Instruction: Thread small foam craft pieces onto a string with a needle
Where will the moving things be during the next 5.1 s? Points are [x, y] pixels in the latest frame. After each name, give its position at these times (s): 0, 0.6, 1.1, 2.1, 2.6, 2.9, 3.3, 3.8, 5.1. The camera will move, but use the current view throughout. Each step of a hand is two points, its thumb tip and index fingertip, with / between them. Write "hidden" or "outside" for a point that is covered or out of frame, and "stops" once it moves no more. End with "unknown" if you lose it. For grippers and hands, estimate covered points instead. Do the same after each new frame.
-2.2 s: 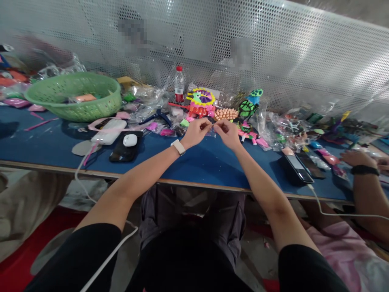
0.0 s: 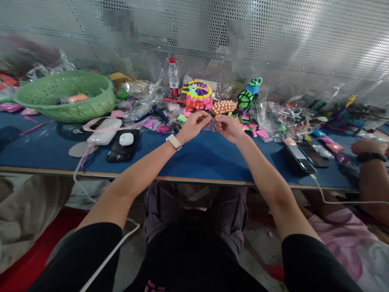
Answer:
left hand: [214, 118]/[211, 122] [214, 119]/[210, 124] [215, 115]/[210, 122] [214, 116]/[210, 123] [211, 112]/[206, 120] [213, 114]/[208, 120] [213, 117]/[208, 123] [213, 119]/[206, 125] [211, 122]/[206, 129]
right hand: [211, 118]/[217, 121] [212, 122]/[216, 125] [213, 116]/[212, 117] [212, 118]/[209, 119] [207, 116]/[213, 116] [207, 116]/[213, 118] [207, 120]/[213, 120] [205, 121]/[209, 122] [206, 121]/[209, 124]

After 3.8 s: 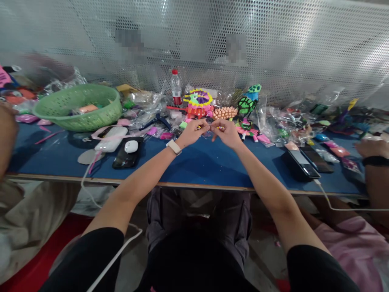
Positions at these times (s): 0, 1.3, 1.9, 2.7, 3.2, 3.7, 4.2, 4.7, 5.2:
small yellow foam piece: [199, 127] [200, 131] hidden hidden hidden [200, 126] [202, 120] [201, 120] [199, 124]
left hand: [214, 126]/[208, 131] [212, 128]/[207, 134] [214, 127]/[208, 133] [213, 134]/[208, 138] [213, 127]/[206, 133] [209, 126]/[210, 122] [209, 124]/[213, 120] [206, 124]/[212, 121] [212, 123]/[210, 123]
right hand: [206, 127]/[210, 128] [207, 127]/[210, 130] [209, 124]/[212, 129] [209, 136]/[214, 139] [210, 129]/[212, 135] [210, 124]/[210, 127] [211, 122]/[212, 128] [209, 121]/[208, 131] [209, 124]/[209, 132]

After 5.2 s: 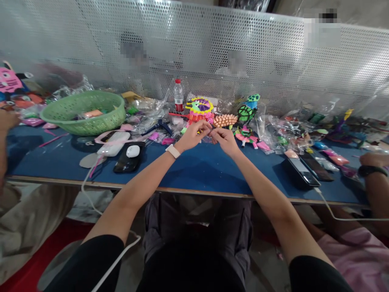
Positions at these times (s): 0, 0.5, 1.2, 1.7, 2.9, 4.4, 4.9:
left hand: [213, 130]/[211, 130] [215, 140]/[210, 139] [213, 141]/[212, 131] [214, 139]/[213, 134] [210, 132]/[208, 136] [213, 131]/[207, 137] [208, 131]/[211, 132]
right hand: [210, 131]/[210, 139] [212, 129]/[214, 138] [214, 129]/[218, 134] [210, 132]/[214, 135] [214, 135]/[212, 135] [212, 135]/[210, 136] [211, 133]/[213, 137]

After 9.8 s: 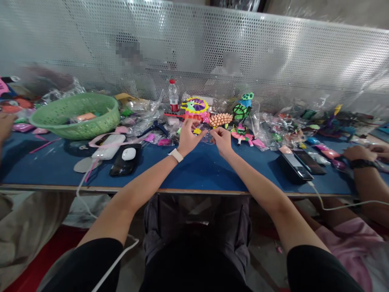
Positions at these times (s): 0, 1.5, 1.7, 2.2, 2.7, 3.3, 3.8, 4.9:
left hand: [208, 129]/[202, 128] [206, 130]/[208, 130] [206, 132]/[209, 132] [206, 132]/[207, 133] [207, 132]/[207, 131] [208, 136]/[206, 134] stops

